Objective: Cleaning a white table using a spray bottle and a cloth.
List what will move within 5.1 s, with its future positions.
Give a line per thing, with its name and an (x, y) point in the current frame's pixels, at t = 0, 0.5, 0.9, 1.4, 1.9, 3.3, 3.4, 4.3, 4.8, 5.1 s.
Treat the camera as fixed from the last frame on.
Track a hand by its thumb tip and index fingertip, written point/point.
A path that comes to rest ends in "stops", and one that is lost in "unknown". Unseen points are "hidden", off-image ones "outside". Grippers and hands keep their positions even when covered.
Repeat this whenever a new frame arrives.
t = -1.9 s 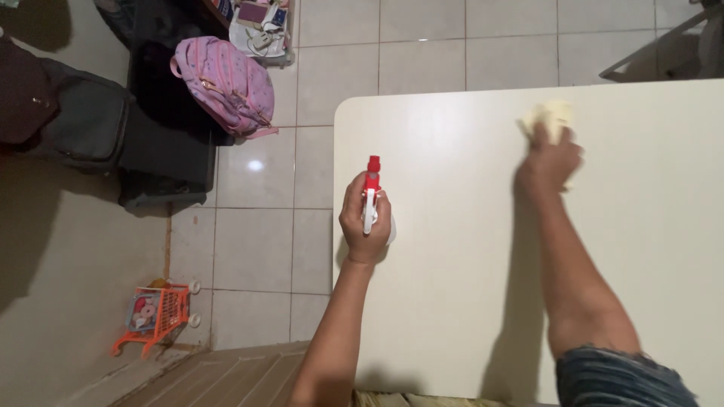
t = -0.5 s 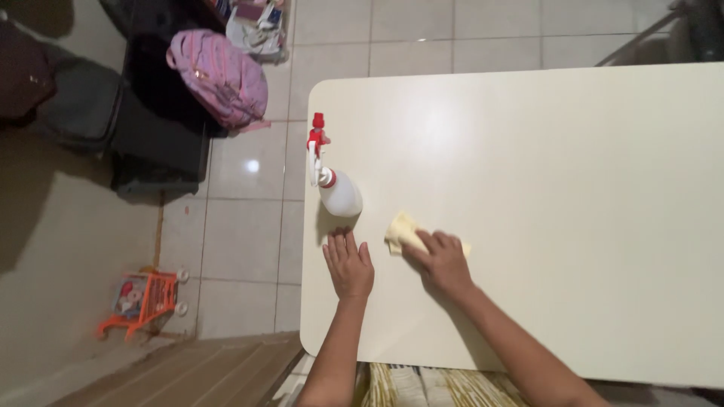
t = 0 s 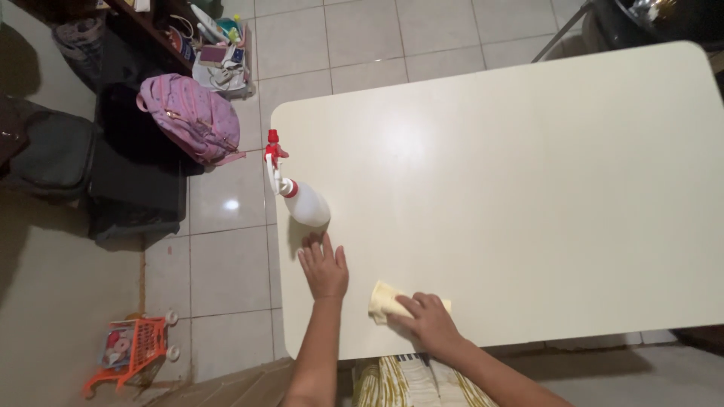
pale yellow cloth: (394, 303) (415, 238) (419, 286) (418, 282) (422, 286) (419, 282) (419, 283) (406, 207) (410, 201) (432, 319)
left hand: (339, 247)/(321, 232) (357, 272)/(338, 254) (357, 273)/(337, 253) (356, 272)/(337, 253) (355, 274)/(337, 255) (355, 272)/(336, 253) (355, 273)/(336, 254) (374, 252)/(360, 233) stops
right hand: (407, 327)/(390, 317) (427, 253)/(412, 242) (430, 309)/(414, 293) (428, 306)/(415, 292) (430, 309)/(416, 296) (429, 307)/(415, 294) (429, 307)/(415, 294) (408, 222)/(399, 209) (419, 220)/(406, 207) (441, 340)/(424, 326)

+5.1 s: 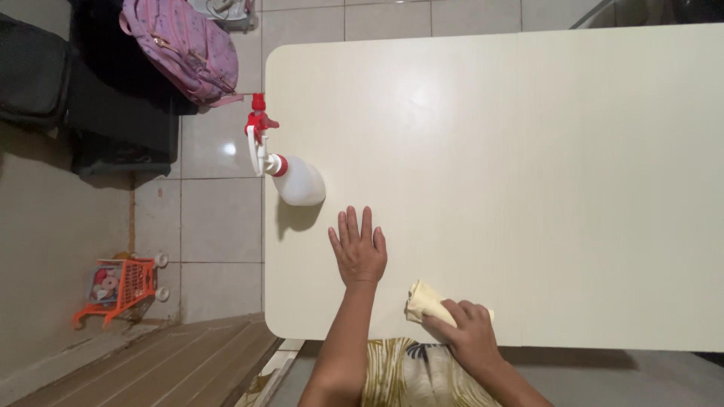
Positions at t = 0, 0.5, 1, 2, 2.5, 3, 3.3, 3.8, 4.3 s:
pale yellow cloth: (432, 305) (434, 115) (424, 240) (433, 114) (430, 276) (430, 134) (429, 166) (428, 252) (423, 149)
right hand: (440, 327)/(423, 312) (433, 134)/(423, 121) (428, 263)/(419, 249) (435, 136)/(431, 115) (435, 300)/(426, 281) (435, 156)/(427, 137) (433, 187)/(427, 168) (432, 273)/(425, 255) (425, 169)/(419, 152)

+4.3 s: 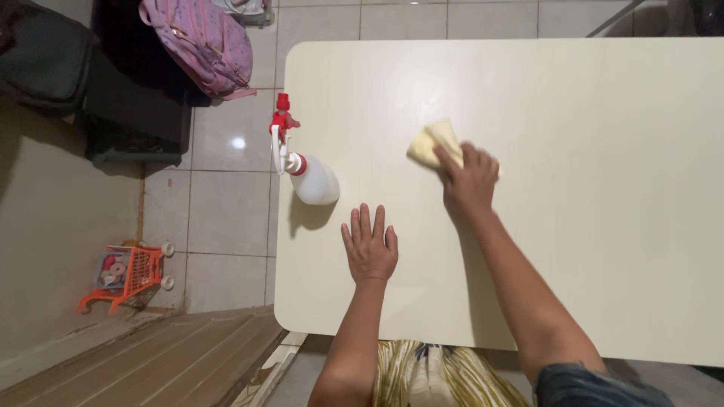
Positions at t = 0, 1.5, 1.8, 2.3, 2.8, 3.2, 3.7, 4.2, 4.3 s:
pale yellow cloth: (439, 147) (439, 291) (442, 182) (438, 224) (459, 178) (459, 161) (463, 240) (473, 171) (470, 206)
left hand: (390, 228)/(379, 205) (392, 227)/(381, 204) (392, 227)/(381, 204) (391, 226)/(381, 204) (390, 226)/(379, 203) (391, 226)/(380, 203) (388, 226)/(377, 204) (427, 211)/(413, 188) (427, 210)/(413, 186)
right hand: (439, 168)/(435, 150) (443, 314)/(436, 297) (447, 200)/(440, 182) (442, 245)/(436, 227) (462, 196)/(457, 177) (461, 183)/(457, 163) (469, 256)/(460, 239) (476, 193)/(471, 174) (474, 226)/(469, 208)

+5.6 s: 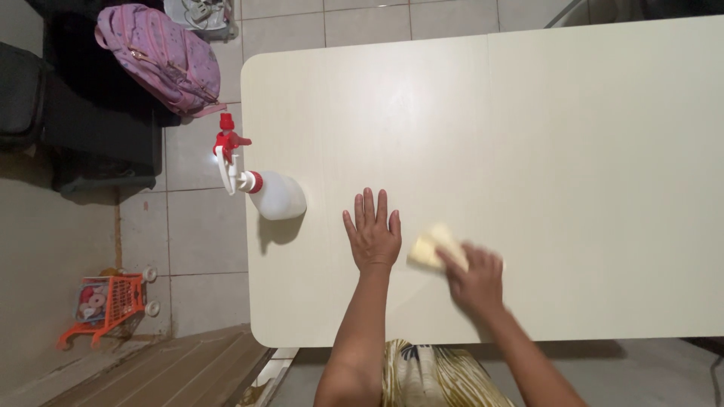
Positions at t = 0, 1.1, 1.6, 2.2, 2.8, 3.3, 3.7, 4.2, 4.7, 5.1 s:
pale yellow cloth: (440, 251) (451, 201) (443, 173) (448, 169) (442, 264) (447, 144) (436, 188) (437, 213) (431, 162) (439, 266)
right hand: (448, 269)/(439, 250) (458, 218)/(450, 200) (449, 194)/(443, 175) (456, 186)/(448, 168) (448, 288)/(440, 268) (451, 162)/(445, 143) (442, 209)/(435, 190) (445, 230)/(436, 213) (435, 183)/(431, 165) (444, 289)/(436, 269)

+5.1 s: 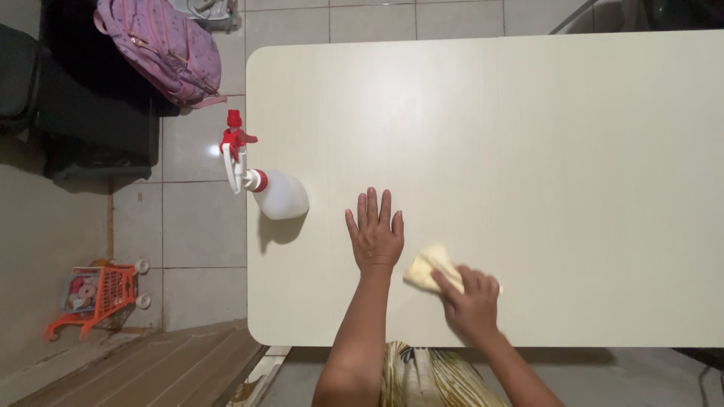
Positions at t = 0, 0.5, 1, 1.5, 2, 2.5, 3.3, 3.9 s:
pale yellow cloth: (437, 270) (427, 131) (439, 290) (431, 132) (436, 293) (435, 125) (439, 185) (435, 282)
right hand: (442, 294)/(434, 274) (428, 154)/(425, 132) (446, 314)/(437, 293) (432, 156)/(429, 135) (443, 316)/(434, 297) (437, 147)/(434, 126) (446, 207)/(438, 188) (440, 304)/(432, 285)

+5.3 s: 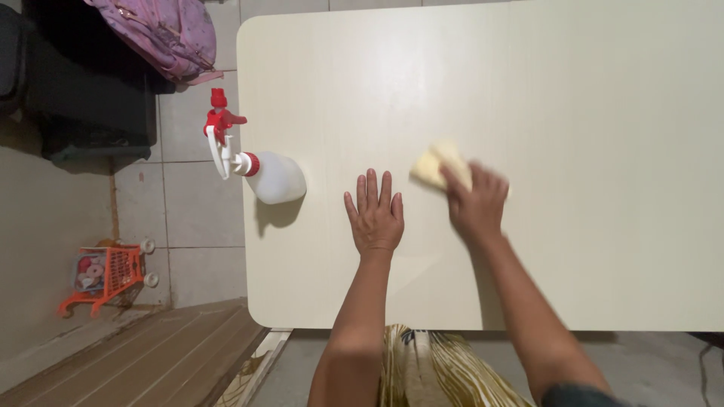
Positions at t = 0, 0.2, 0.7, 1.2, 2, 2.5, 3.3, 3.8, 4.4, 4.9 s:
pale yellow cloth: (443, 168) (448, 100) (443, 270) (446, 118) (443, 237) (453, 119) (456, 126) (447, 237) (457, 98) (438, 259)
right hand: (449, 188)/(443, 169) (448, 125)/(445, 103) (447, 290)/(440, 271) (449, 140)/(444, 118) (447, 257)/(440, 239) (453, 143)/(451, 121) (459, 148)/(454, 127) (451, 260)/(445, 241) (457, 122)/(454, 100) (441, 282)/(433, 263)

